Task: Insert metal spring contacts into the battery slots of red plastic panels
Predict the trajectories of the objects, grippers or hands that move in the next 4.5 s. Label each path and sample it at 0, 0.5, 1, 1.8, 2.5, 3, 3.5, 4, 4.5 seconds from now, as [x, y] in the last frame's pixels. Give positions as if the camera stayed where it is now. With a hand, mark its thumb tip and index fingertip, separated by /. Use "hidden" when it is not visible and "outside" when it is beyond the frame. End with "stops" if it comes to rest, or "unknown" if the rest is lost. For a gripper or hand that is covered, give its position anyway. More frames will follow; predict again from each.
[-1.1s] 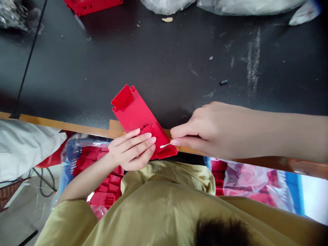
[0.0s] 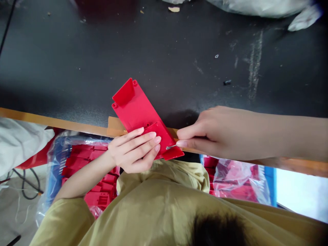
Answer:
red plastic panel: [144, 121] [145, 123] [139, 135] [139, 118] [162, 102] [162, 112] [160, 115] [161, 110] [160, 110]
small screwdriver with purple and red handle: [179, 143] [179, 143] [230, 88] [239, 91] stops
metal spring contact: hidden hidden hidden hidden hidden hidden outside hidden [124, 54]
left hand: [155, 145]/[158, 150] [151, 145]/[161, 155] [135, 135]/[141, 142] [97, 41]/[119, 71] [131, 54]/[141, 66] [123, 59]/[145, 64] [124, 65]/[147, 71] [130, 66]/[147, 70] [129, 67]/[146, 64]
right hand: [179, 142]/[197, 148] [175, 144]/[200, 149] [242, 87]/[224, 87] outside unknown

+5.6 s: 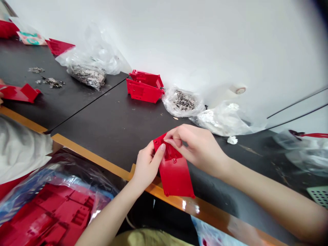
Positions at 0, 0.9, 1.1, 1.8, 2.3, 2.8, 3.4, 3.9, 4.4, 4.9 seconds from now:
red plastic panel: [174, 167] [175, 166] [176, 167] [173, 168] [175, 173] [175, 178] [175, 178] [176, 185] [171, 180] [172, 178]
small screwdriver with purple and red handle: [216, 169] [216, 169] [216, 169] [216, 169] [216, 169] [216, 169] [218, 171] [252, 159] [197, 143] [198, 156]
metal spring contact: [165, 139] [164, 139] [166, 141] [165, 141] hidden hidden [179, 149] [178, 158] [168, 155] [169, 155]
left hand: [164, 144]/[167, 145] [164, 145]/[167, 146] [165, 145]/[168, 146] [164, 143]/[168, 143] [167, 143]/[169, 144] [171, 145]/[172, 146] [176, 146]/[173, 151] [175, 157]/[173, 159] [165, 158]/[162, 161] [167, 160]/[165, 165]
right hand: [171, 139]/[180, 146] [173, 140]/[185, 151] [174, 140]/[184, 152] [169, 138]/[171, 141] [172, 139]/[173, 142] [175, 151]/[176, 144] [232, 180]/[236, 180] [279, 149]/[279, 154] [202, 133]/[200, 142] unknown

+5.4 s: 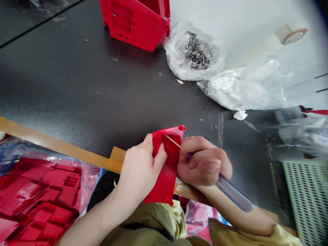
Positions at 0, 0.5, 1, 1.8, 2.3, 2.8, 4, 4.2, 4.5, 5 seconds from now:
red plastic panel: [165, 165] [165, 169] [164, 170] [164, 172] [200, 215] hidden [163, 160] [161, 158] [163, 158] [156, 157]
small screwdriver with purple and red handle: [210, 174] [211, 172] [230, 189] [238, 190] [302, 169] outside [203, 179] [202, 179] [200, 178] [225, 206]
left hand: [160, 143]/[159, 145] [162, 145]/[160, 145] [159, 144]/[158, 142] [163, 146]/[162, 144] [200, 199]/[183, 186] unknown
right hand: [209, 161]/[189, 164] [202, 147]/[188, 162] [222, 165]/[196, 169] [225, 152]/[199, 169] [316, 149]/[288, 148] [318, 190]/[286, 162] [198, 192]/[191, 192] [200, 191]/[193, 193] [199, 192]/[188, 191] [218, 207]/[216, 205]

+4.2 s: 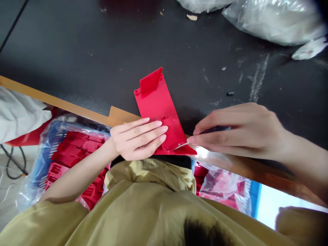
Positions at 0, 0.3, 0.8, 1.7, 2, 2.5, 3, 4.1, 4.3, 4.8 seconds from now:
red plastic panel: [160, 116] [161, 115] [150, 111] [176, 114] [194, 141] [181, 161] [182, 163] hidden hidden hidden
small screwdriver with purple and red handle: [208, 133] [204, 132] [236, 159] [255, 159] [288, 152] hidden hidden hidden hidden hidden
left hand: [162, 137]/[165, 143] [160, 137]/[166, 144] [159, 129]/[173, 123] [212, 129]/[187, 96] [243, 149]/[202, 111] [212, 166]/[192, 135] [210, 188]/[196, 148] unknown
right hand: [200, 143]/[192, 145] [199, 143]/[187, 144] [219, 156]/[217, 153] [268, 133]/[238, 140] unknown

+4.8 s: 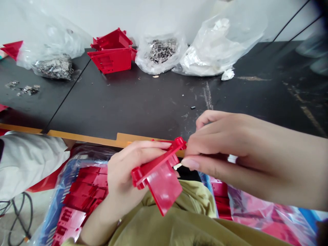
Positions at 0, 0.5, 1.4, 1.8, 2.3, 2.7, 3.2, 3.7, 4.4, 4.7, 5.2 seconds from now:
red plastic panel: [159, 174] [157, 164] [151, 154] [149, 155] [147, 165] [148, 160] [147, 154] [145, 148] [132, 133] [127, 130] [133, 142]
small screwdriver with purple and red handle: [184, 162] [180, 153] [175, 145] [172, 146] [170, 152] [170, 150] [167, 144] [164, 138] [155, 125] [153, 104] [151, 104]
left hand: [170, 168]/[173, 158] [165, 158]/[171, 147] [164, 155]/[164, 143] [165, 153]/[162, 141] [167, 154]/[157, 147] [167, 153]/[157, 148] [164, 148]/[156, 142] [159, 141]/[153, 135] [151, 129]/[141, 119] [133, 106]/[126, 106] [132, 110]/[133, 109]
right hand: [186, 164]/[224, 172] [179, 153]/[206, 160] [174, 146]/[195, 156] [172, 145]/[185, 155] [170, 148]/[183, 161] [171, 146]/[187, 157] [168, 141]/[183, 149] [167, 134]/[169, 140] [152, 121]/[153, 122] [138, 107]/[147, 108] [139, 103]/[148, 114]

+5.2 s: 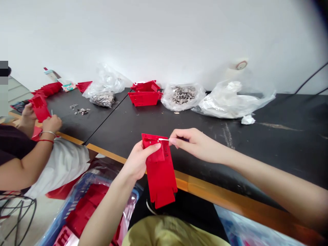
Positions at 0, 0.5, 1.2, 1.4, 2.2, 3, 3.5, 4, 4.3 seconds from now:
red plastic panel: [159, 169] [159, 165] [158, 161] [158, 161] [159, 159] [158, 159] stops

